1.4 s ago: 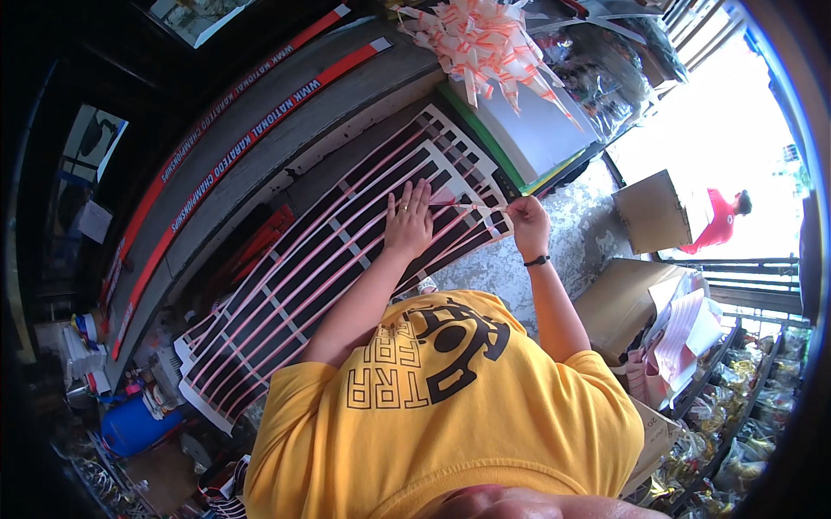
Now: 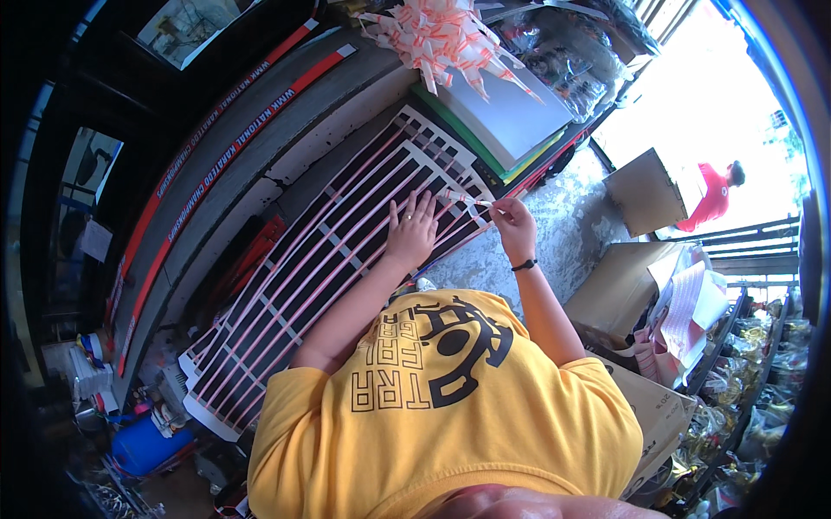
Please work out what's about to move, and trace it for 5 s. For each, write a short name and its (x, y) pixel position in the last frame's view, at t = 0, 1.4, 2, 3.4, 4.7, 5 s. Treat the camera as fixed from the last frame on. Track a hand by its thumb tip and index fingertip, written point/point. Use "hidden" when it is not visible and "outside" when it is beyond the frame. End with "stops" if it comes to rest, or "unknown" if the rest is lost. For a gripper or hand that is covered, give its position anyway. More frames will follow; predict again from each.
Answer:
strip of pink-stained masking tape: (467, 200) (498, 234) (503, 237) (499, 233) (476, 221) (476, 221)
right hand: (492, 212)/(496, 207) (539, 245)/(546, 246) (544, 249)/(551, 249) (543, 243)/(549, 245) (554, 219)/(567, 217) (490, 165)/(492, 161)

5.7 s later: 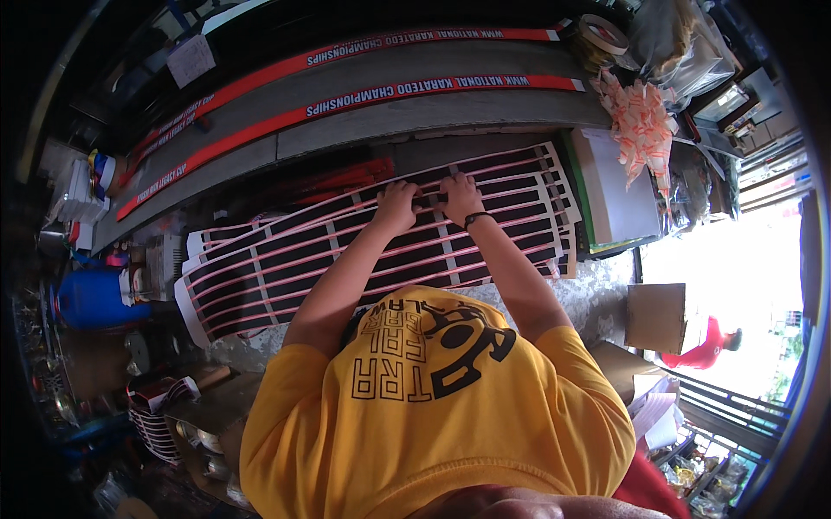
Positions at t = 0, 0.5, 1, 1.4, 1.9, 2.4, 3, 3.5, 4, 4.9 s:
black and red printed lanyard strap: (428, 199) (433, 192) (431, 194) (428, 195) (424, 197) (425, 199) (422, 197) (421, 196) (420, 192) (405, 168)
left hand: (417, 209)/(417, 196) (438, 199)/(436, 197) (440, 198)/(439, 196) (437, 195)/(437, 196) (429, 214)/(433, 192) (425, 208)/(428, 202) (426, 206)/(425, 205) (427, 205)/(424, 202) (428, 207)/(424, 203) (415, 174)/(412, 168)
right hand: (439, 208)/(444, 190) (439, 204)/(449, 198) (443, 202)/(446, 202) (440, 202)/(442, 202) (448, 203)/(448, 199) (441, 215)/(457, 210) (442, 217)/(454, 210) stops

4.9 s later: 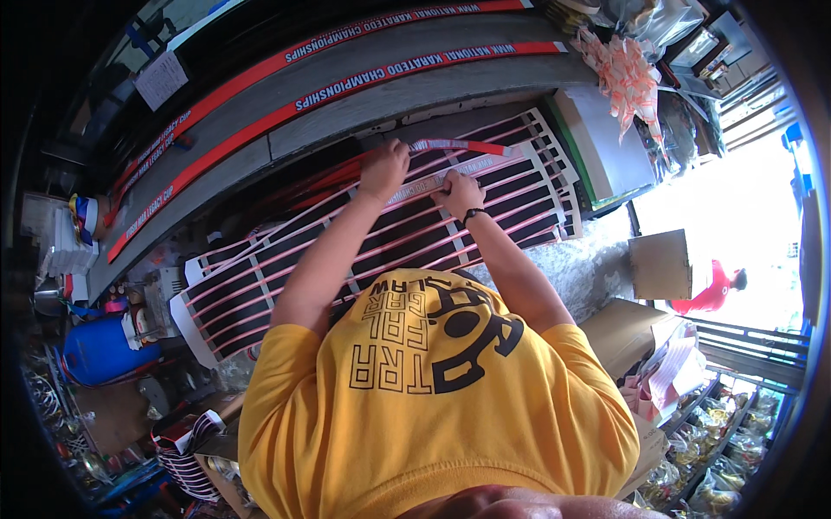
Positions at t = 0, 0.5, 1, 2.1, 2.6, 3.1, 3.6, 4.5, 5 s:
strip of pink-stained masking tape: (451, 231) (452, 227) (452, 226) (462, 218) (461, 202) (458, 197) (468, 214) (493, 232) (489, 228)
black and red printed lanyard strap: (403, 151) (389, 175) stops
left hand: (407, 159)/(403, 154) (429, 221)/(422, 194) (431, 221)/(422, 194) (425, 220)/(422, 193) (421, 204)/(416, 179) (438, 213)/(434, 186) unknown
right hand: (434, 196)/(447, 186) (431, 185)/(431, 179) (449, 196)/(450, 190) (481, 220)/(481, 219) (481, 203)/(481, 204) (479, 194)/(479, 193) (491, 225)/(493, 223) (531, 241)/(531, 239) (525, 239)/(524, 234)

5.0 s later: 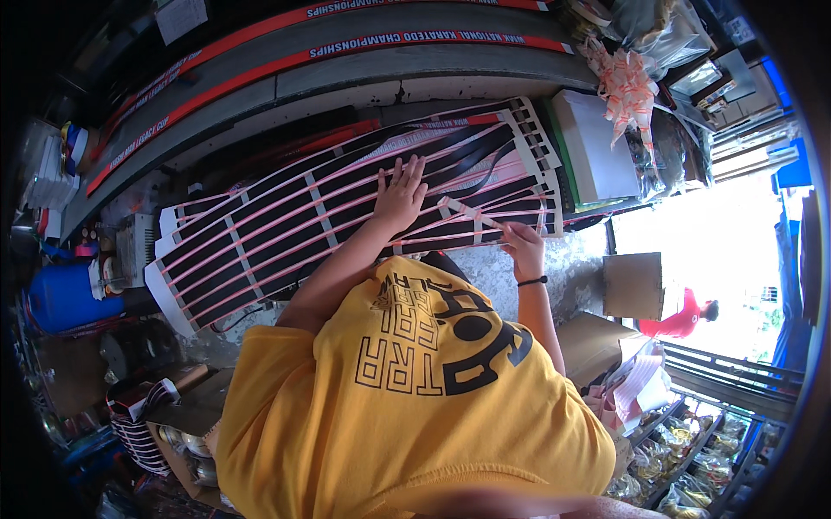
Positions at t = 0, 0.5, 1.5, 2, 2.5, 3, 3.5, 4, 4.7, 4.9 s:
strip of pink-stained masking tape: (471, 213) (474, 209) (489, 238) (468, 249) (464, 253) (464, 246) (458, 255) hidden hidden hidden
left hand: (423, 187)/(422, 161) (428, 221)/(428, 193) (424, 219)/(431, 192) (423, 219)/(432, 193) (438, 219)/(434, 213) (441, 215)/(426, 178) (414, 226)/(394, 192) (368, 207)/(362, 179) (313, 202)/(307, 183) (312, 201)/(306, 182)
right hand: (506, 228)/(505, 224) (513, 214)/(513, 212) (530, 255)/(532, 253) (491, 288)/(490, 284) (475, 289)/(475, 287) (478, 287)/(481, 275) (469, 268)/(466, 269) (486, 278)/(487, 273) (344, 184)/(346, 171) (343, 188)/(348, 174)

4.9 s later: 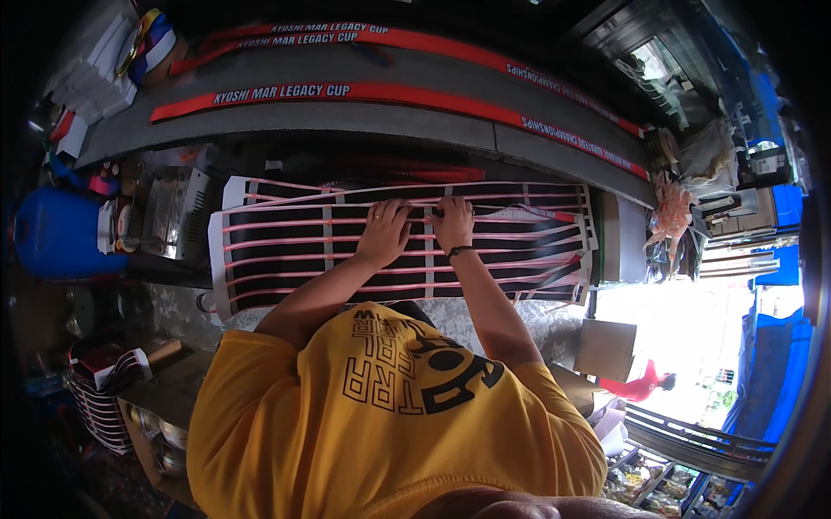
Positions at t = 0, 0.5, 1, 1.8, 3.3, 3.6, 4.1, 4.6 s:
left hand: (407, 225)/(410, 206) (407, 227)/(410, 207) (426, 206)/(425, 203) (427, 204)/(426, 201) (419, 207)/(413, 208) stops

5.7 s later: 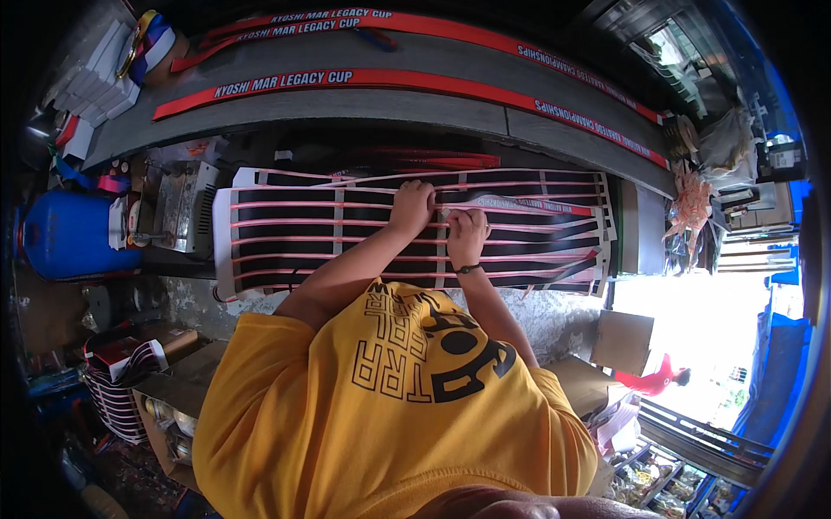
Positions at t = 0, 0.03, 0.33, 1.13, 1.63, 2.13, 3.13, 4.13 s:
strip of pink-stained masking tape: (441, 244) (441, 244) (441, 239) (440, 244) (444, 233) (448, 232) (460, 257) (470, 250)
left hand: (432, 195)/(430, 191) (431, 195)/(431, 189) (428, 189)/(430, 173) (427, 228)/(432, 202) (430, 219)/(441, 194) (431, 217)/(442, 195) (430, 215)/(439, 193) (439, 233)/(448, 212)
right hand: (453, 220)/(452, 219) (454, 223)/(453, 221) (448, 223)/(450, 218) (451, 228)/(452, 228) (457, 218)/(458, 220) (462, 242)/(464, 244) (484, 283)/(487, 285) (495, 264)/(499, 265)

